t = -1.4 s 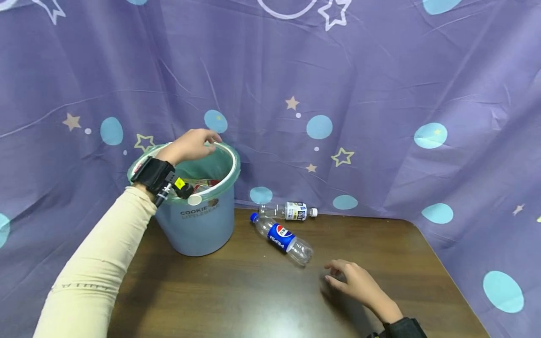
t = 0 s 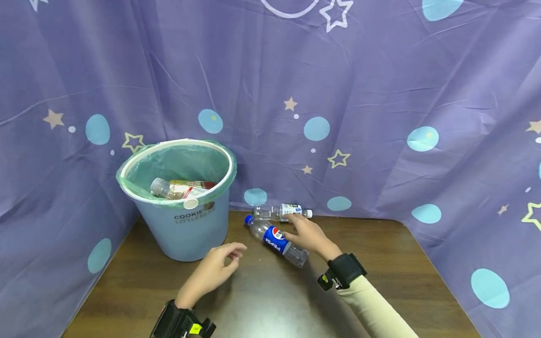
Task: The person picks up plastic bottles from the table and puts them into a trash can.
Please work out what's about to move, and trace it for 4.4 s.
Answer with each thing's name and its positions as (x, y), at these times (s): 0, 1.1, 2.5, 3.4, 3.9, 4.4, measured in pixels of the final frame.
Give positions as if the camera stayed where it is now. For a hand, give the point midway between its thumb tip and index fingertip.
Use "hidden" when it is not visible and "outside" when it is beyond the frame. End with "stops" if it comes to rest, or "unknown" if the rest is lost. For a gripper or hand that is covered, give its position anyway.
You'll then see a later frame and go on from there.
Pepsi bottle with blue label: (276, 240) (273, 237) (303, 215) (303, 233) (297, 248) (293, 252)
left hand: (247, 256) (248, 269) (259, 260) (252, 225) (272, 227) (292, 253)
right hand: (288, 227) (282, 244) (314, 223) (314, 237) (306, 252) (302, 255)

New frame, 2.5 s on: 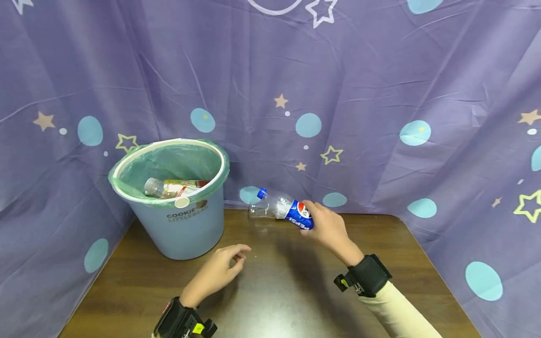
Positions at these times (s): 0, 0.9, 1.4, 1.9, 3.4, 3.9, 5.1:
Pepsi bottle with blue label: (295, 212) (294, 229) (288, 245) (285, 248) (235, 196) (203, 136) (191, 143)
left hand: (252, 257) (243, 222) (262, 224) (283, 249) (237, 196) (205, 138) (193, 149)
right hand: (307, 219) (305, 234) (297, 248) (293, 251) (302, 243) (305, 247) (306, 256)

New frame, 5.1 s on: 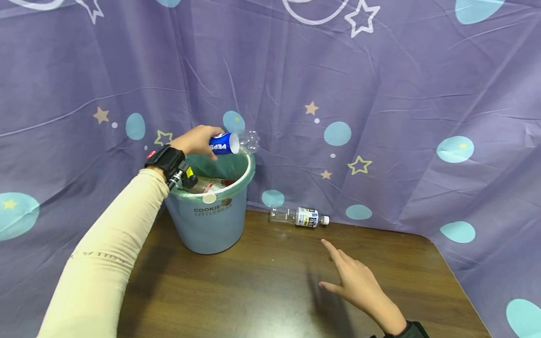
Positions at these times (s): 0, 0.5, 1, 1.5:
Pepsi bottle with blue label: (222, 144) (220, 155) (215, 158) (213, 159)
left hand: (224, 149) (221, 159) (215, 166) (221, 157)

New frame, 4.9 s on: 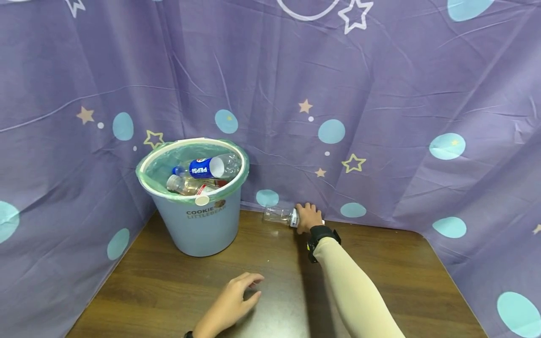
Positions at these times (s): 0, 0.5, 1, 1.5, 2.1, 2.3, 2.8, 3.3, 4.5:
clear tea bottle with white cap and black-and-white label: (292, 217) (292, 223) (300, 209) (305, 218) (305, 243) (303, 250) (301, 256) (292, 260) (253, 200)
left hand: (267, 289) (274, 292) (275, 290) (268, 264) (275, 242) (289, 246) (298, 256) (293, 261) (246, 201)
right hand: (303, 221) (303, 227) (310, 216) (318, 223) (316, 247) (314, 253) (310, 259) (301, 262) (323, 248)

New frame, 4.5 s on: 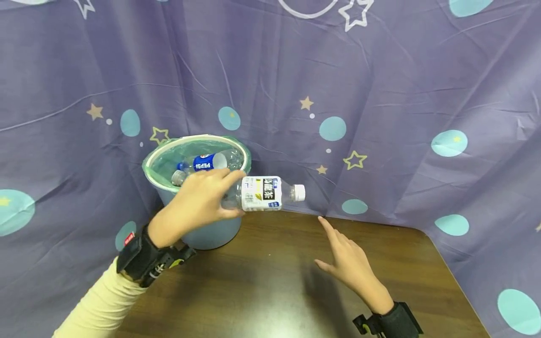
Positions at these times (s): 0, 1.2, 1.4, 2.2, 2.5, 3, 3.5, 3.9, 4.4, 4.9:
clear tea bottle with white cap and black-and-white label: (252, 193) (199, 160) (197, 166) (195, 174) (197, 176) (196, 176) (194, 169) (206, 170) stops
left hand: (247, 195) (192, 164) (191, 169) (190, 176) (192, 176) (192, 176) (188, 169) (200, 166) (201, 168) (197, 177)
right hand: (322, 242) (334, 259) (333, 260) (330, 265) (330, 267) (330, 266) (329, 266) (328, 268) (329, 270) (328, 272)

